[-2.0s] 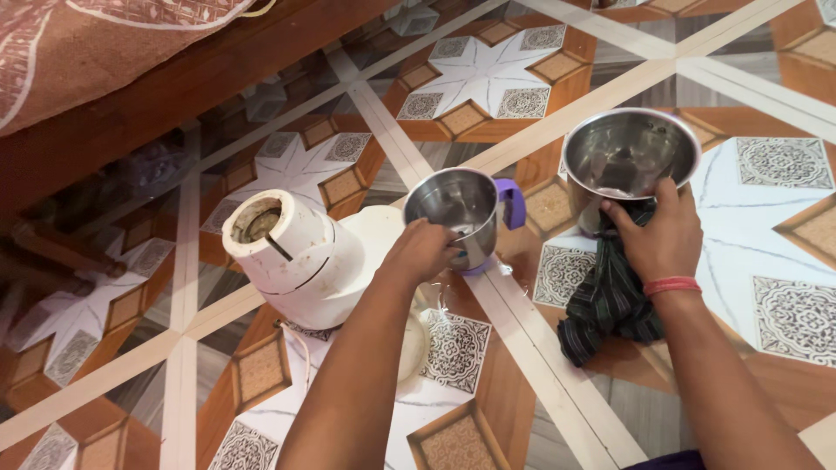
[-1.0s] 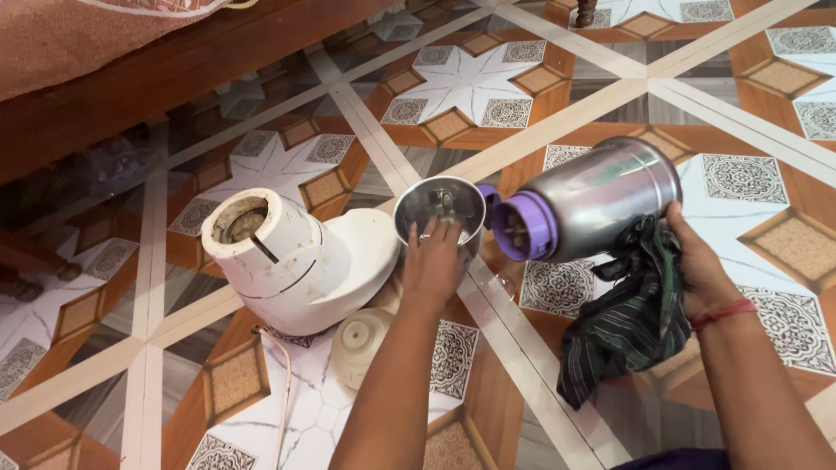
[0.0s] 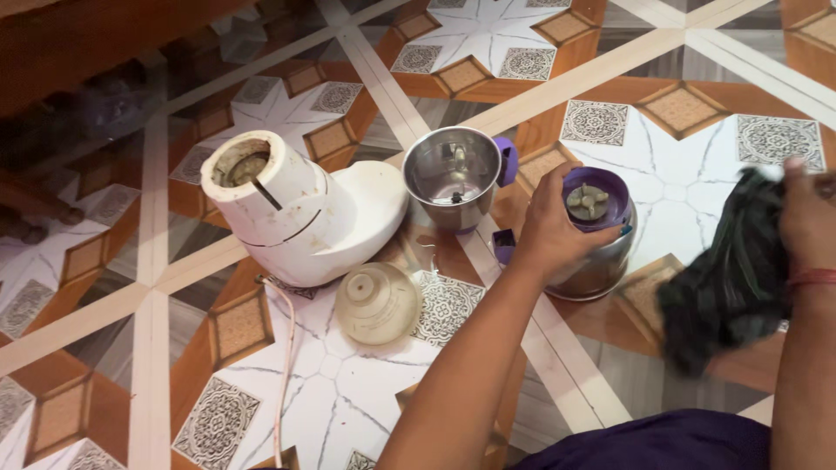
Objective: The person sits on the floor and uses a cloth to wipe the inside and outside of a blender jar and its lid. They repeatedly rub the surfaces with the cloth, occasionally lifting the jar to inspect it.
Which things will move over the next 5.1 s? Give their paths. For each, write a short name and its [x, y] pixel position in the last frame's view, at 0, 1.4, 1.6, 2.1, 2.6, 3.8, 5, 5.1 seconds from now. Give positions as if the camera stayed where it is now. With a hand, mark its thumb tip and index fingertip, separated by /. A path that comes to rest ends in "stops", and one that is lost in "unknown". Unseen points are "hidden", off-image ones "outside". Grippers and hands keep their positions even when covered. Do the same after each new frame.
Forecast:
dark green striped cloth: [729, 274] [636, 159] [600, 182] [599, 189] [618, 200] [604, 201] [648, 232] [652, 235]
left hand: [619, 234]/[573, 165] [631, 225]/[577, 179] stops
right hand: [771, 186]/[788, 180] [649, 147]/[656, 137] [585, 185]/[598, 167] [592, 200]/[610, 181] [608, 161]/[620, 169] [600, 205]/[599, 189] [609, 217]/[622, 199] [611, 219]/[625, 201]

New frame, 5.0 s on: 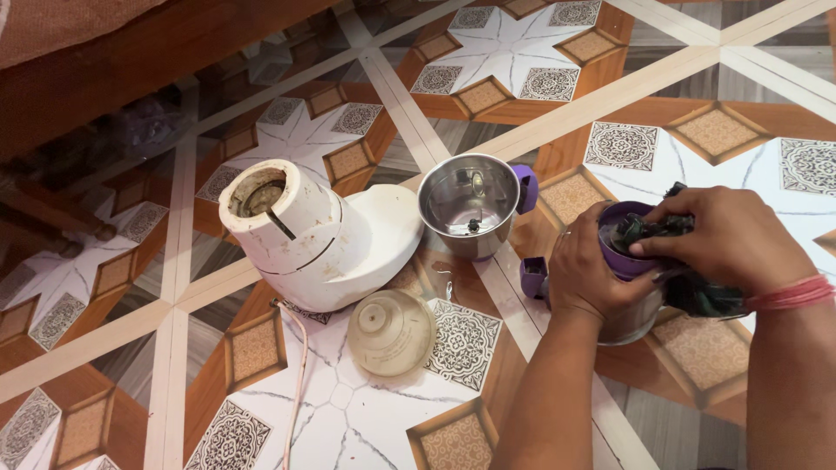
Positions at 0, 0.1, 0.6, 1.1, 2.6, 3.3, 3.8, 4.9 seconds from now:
large steel blender jar with purple base and handle: [626, 278] [627, 278] [627, 278] [627, 276] [630, 261] [641, 251] [649, 240] [641, 191]
dark green striped cloth: [686, 268] [691, 271] [677, 256] [697, 254] [695, 281] [707, 299] [695, 305] [744, 211]
left hand: [662, 270]/[604, 211] [665, 271]/[607, 210] [671, 270]/[606, 209] [668, 265]/[606, 210] [682, 249]/[624, 176] [724, 250]/[708, 170] [623, 224]/[591, 215] [692, 166]/[679, 166]
right hand: [641, 249]/[657, 229] [643, 252]/[660, 231] [637, 234]/[645, 213] [665, 210]/[683, 194] [700, 185]/[680, 195] [726, 209]/[712, 211] [728, 244]/[712, 236] [774, 183]/[809, 164]

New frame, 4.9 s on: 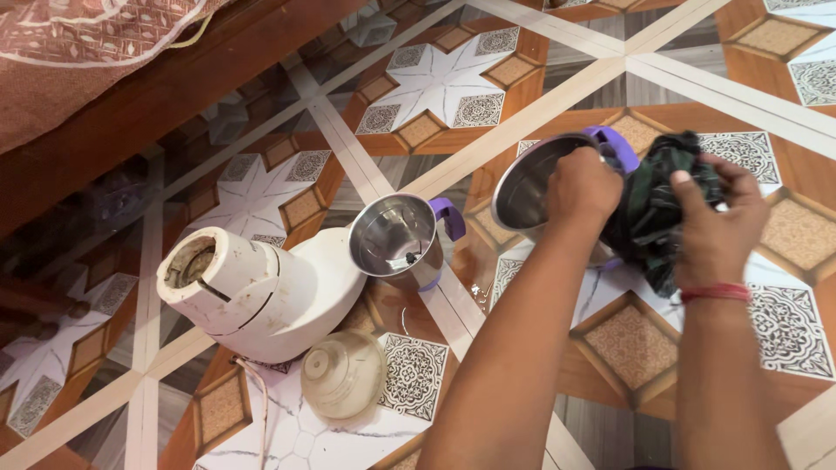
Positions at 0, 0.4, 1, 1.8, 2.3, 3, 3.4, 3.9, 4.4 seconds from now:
dark green striped cloth: [656, 209] [637, 225] [660, 220] [629, 226] [619, 245] [623, 248] [619, 238] [622, 232] [626, 233]
left hand: [607, 171]/[599, 171] [641, 167]/[623, 187] [631, 165]/[619, 182] [634, 166]/[625, 183] [617, 159]/[607, 186] [620, 158]/[609, 182] [620, 164]/[610, 185] [632, 165]/[621, 185] [639, 169]/[627, 187]
right hand: [676, 180]/[703, 159] [657, 189]/[654, 180] [642, 184]/[645, 172] [648, 178]/[636, 168] [654, 203]/[645, 197] [656, 198]/[644, 194] [647, 198]/[642, 195] [649, 189]/[637, 179] [653, 195]/[648, 183]

